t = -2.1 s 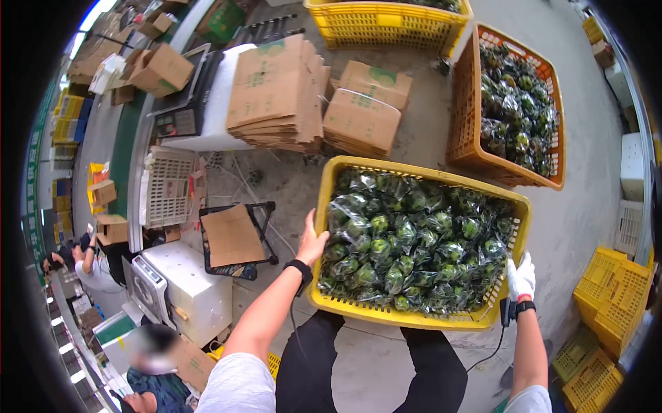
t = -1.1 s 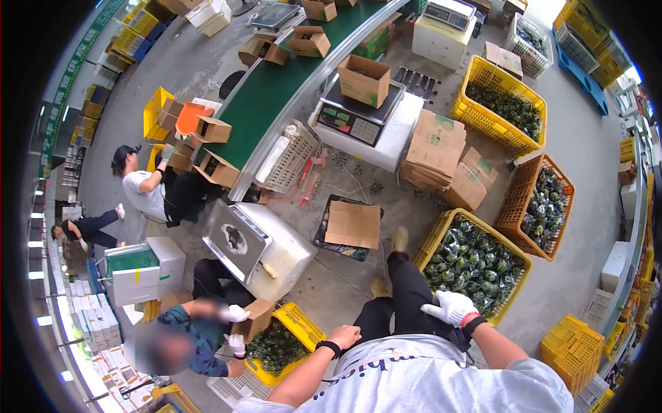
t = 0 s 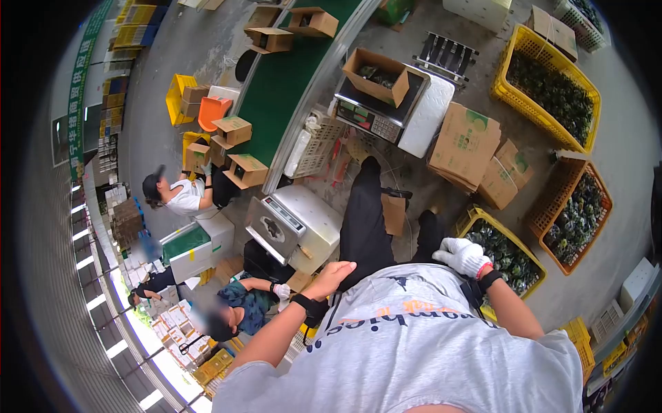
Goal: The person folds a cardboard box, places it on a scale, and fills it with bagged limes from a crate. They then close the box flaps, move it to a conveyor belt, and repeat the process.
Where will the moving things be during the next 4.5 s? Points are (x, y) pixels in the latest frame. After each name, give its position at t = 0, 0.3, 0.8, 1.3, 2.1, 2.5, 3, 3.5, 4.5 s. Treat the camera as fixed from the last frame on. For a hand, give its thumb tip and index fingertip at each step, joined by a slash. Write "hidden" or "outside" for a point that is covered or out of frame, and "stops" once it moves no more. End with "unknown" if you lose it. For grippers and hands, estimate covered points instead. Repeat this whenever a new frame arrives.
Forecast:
yellow crate of bagged limes: (502, 253) (502, 253) (502, 253) (502, 253) (502, 253) (502, 253) (502, 253) (502, 253) (477, 258)
left hand: (353, 262)/(352, 273) (346, 221)/(340, 232) (334, 146)/(333, 144) (369, 155)/(366, 147) (407, 173)/(403, 166) (394, 183)/(388, 184) (399, 169)/(402, 168) (397, 174)/(401, 172) unknown
right hand: (435, 256)/(446, 256) (422, 236)/(431, 241) (357, 224)/(365, 235) (411, 179)/(416, 182) (399, 168)/(401, 160) (408, 183)/(414, 177) (361, 91)/(363, 80) (456, 209)/(465, 203) (458, 228)/(464, 233)

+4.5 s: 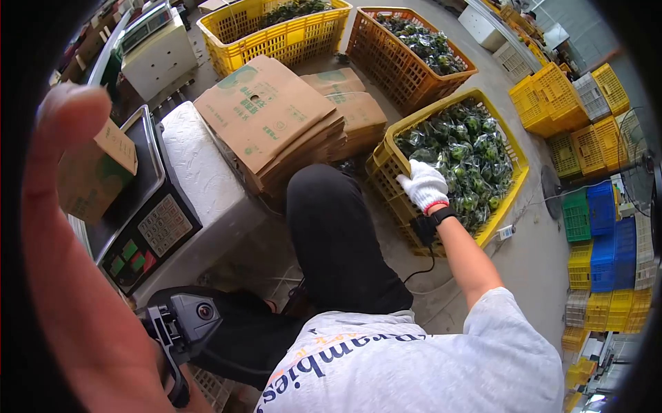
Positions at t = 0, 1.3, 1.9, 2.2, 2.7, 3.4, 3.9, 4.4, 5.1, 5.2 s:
yellow crate of bagged limes: (452, 170) (437, 155) (446, 171) (285, 204) stops
bagged lime: hidden hidden hidden hidden hidden hidden (397, 152) (411, 140) hidden hidden
right hand: (401, 177)/(411, 170) (432, 234)/(439, 227) (420, 236)/(429, 232) (477, 196)/(488, 186) (486, 191)/(478, 177) (419, 148)/(412, 141) (390, 168)/(398, 146) (409, 140)/(402, 135) (246, 190)/(232, 153) (244, 192)/(231, 159)

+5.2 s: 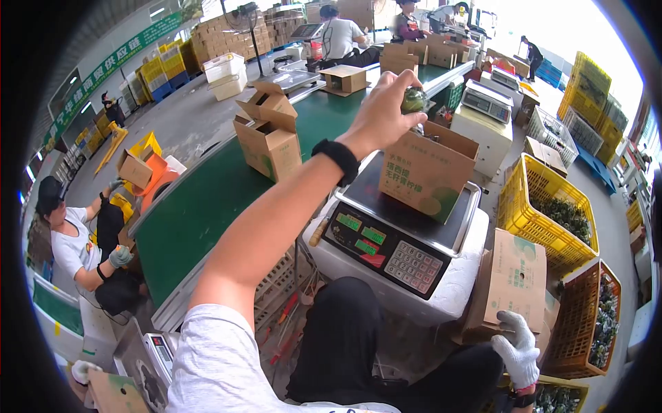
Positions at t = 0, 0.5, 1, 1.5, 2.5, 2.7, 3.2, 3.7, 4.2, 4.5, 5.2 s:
cardboard lime box: (427, 172) (427, 172) (427, 172) (424, 181) (423, 177) (422, 176) (424, 174) (424, 174) (424, 175) (425, 180) (343, 173)
bagged lime: (414, 101) (435, 142) (435, 142) hidden hidden hidden hidden hidden hidden hidden hidden
left hand: (428, 118)/(418, 89) (413, 74)/(404, 74) (372, 95)/(369, 109) (399, 128)/(410, 140) (396, 126)/(409, 143) (395, 125)/(409, 142) (375, 108)/(383, 124) (355, 140)/(361, 153) (388, 145)/(397, 163) (403, 172)/(401, 172) (296, 178)/(310, 180)
right hand: (495, 340)/(503, 315) (532, 309)/(539, 281) (478, 133)/(469, 123) (420, 173)/(424, 179) (419, 165)/(418, 161) (419, 169)/(424, 165) (482, 145)/(475, 138) (485, 196)/(505, 169) (457, 203)/(467, 170) (446, 207)/(452, 187) (509, 248)/(520, 227)

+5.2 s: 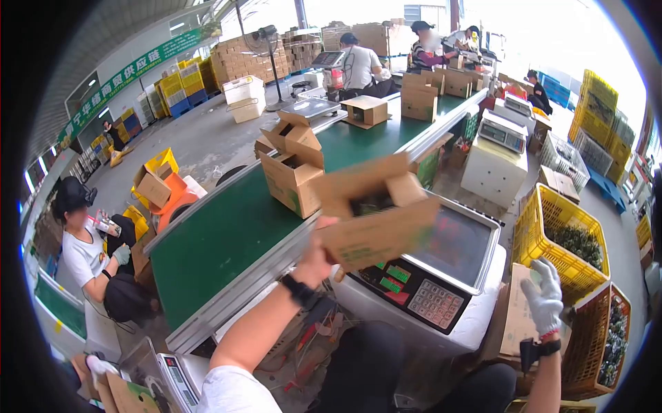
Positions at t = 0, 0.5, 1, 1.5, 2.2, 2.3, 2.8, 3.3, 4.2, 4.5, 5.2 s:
cardboard lime box: (374, 215) (264, 207) (230, 211) (246, 207) stops
cardboard lime box: (520, 310) (520, 310) (520, 310) (546, 314) (583, 307) (622, 307) (587, 327) (589, 321) (563, 328) (571, 329) hidden
left hand: (328, 218)/(341, 220) (228, 226)/(251, 216) (222, 220)/(220, 239) (266, 236)/(262, 231) (522, 333)/(517, 311) (540, 317)/(529, 287) (558, 291)/(543, 256) (549, 317)/(551, 302) (546, 317)/(565, 297) (548, 329)/(583, 302) outside/(583, 394)
right hand: (527, 285)/(538, 264) (549, 331)/(561, 328) (549, 332)/(561, 327) (541, 334)/(558, 327) (577, 335)/(593, 313) (590, 338)/(606, 310) (590, 318)/(586, 318) (599, 284)/(589, 282) (594, 376)/(596, 366) unknown

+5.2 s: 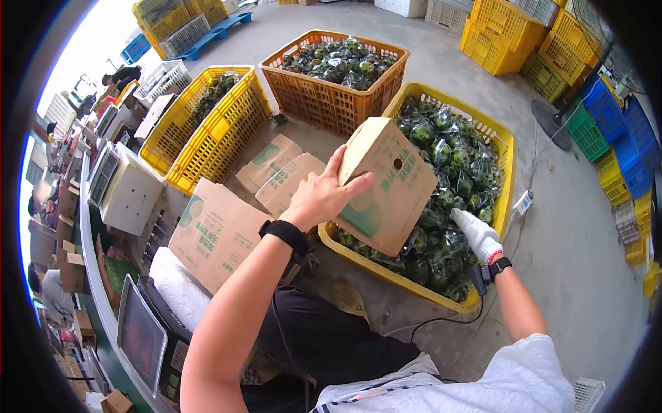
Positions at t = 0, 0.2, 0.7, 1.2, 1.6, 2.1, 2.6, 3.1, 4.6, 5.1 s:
cardboard lime box: (385, 186) (389, 194) (385, 195) (373, 199) (375, 194) (362, 193) (117, 335) (116, 348) stops
handful of bagged limes: hidden hidden hidden (433, 219) (439, 193) (400, 218) (100, 341) (107, 352) hidden hidden
handful of bagged limes: hidden hidden hidden hidden hidden hidden hidden hidden (382, 209) (79, 347)
left hand: (370, 178)/(338, 147) (372, 190)/(340, 162) (371, 204)/(331, 171) (350, 203)/(323, 185) (330, 203)/(349, 213) (296, 243)/(342, 235) (142, 375)/(138, 340) (127, 376)/(120, 366) (108, 365)/(97, 368) (114, 367)/(99, 373)
right hand: (457, 217)/(455, 215) (451, 220)/(451, 218) (445, 229)/(453, 219) (432, 188)/(421, 178) (434, 169)/(431, 153) (438, 132)/(424, 102) (111, 352)/(97, 344) (111, 338)/(101, 332) (368, 183)/(381, 178) (74, 351)/(65, 332)

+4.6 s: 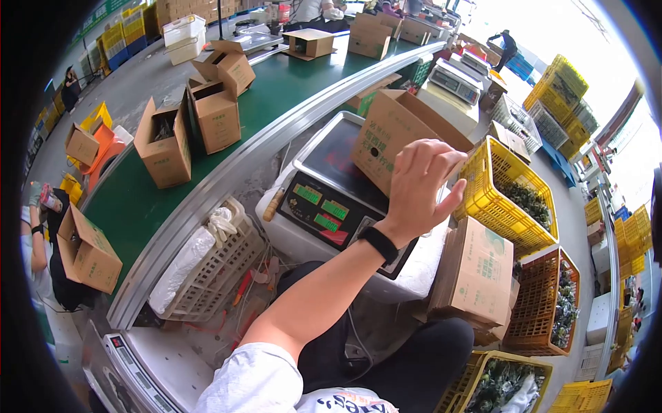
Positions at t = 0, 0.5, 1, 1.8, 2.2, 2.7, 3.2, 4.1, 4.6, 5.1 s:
cardboard lime box: (403, 142) (403, 142) (403, 142) (403, 142) (403, 142) (403, 142) (403, 142) (403, 142) (400, 155) (407, 168)
handful of bagged limes: (512, 388) (448, 104) hidden hidden hidden hidden hidden hidden hidden hidden
bagged lime: hidden hidden hidden hidden hidden (408, 116) (521, 197) hidden hidden hidden
left hand: (461, 181)/(460, 155) (460, 194)/(459, 159) (462, 194)/(454, 157) (466, 197)/(463, 161) (469, 197)/(465, 158) (460, 191)/(453, 156) (468, 202)/(465, 171) (357, 78)/(353, 76) (367, 120)/(375, 132) (377, 142)/(378, 156)
right hand: (531, 378)/(528, 382) (456, 96)/(460, 81) (507, 109)/(498, 104) (441, 141)/(422, 122) (412, 143)/(400, 134) (414, 126)/(405, 104) (545, 182)/(527, 170) (482, 268)/(508, 225) (412, 188)/(426, 170) (432, 200)/(438, 181)

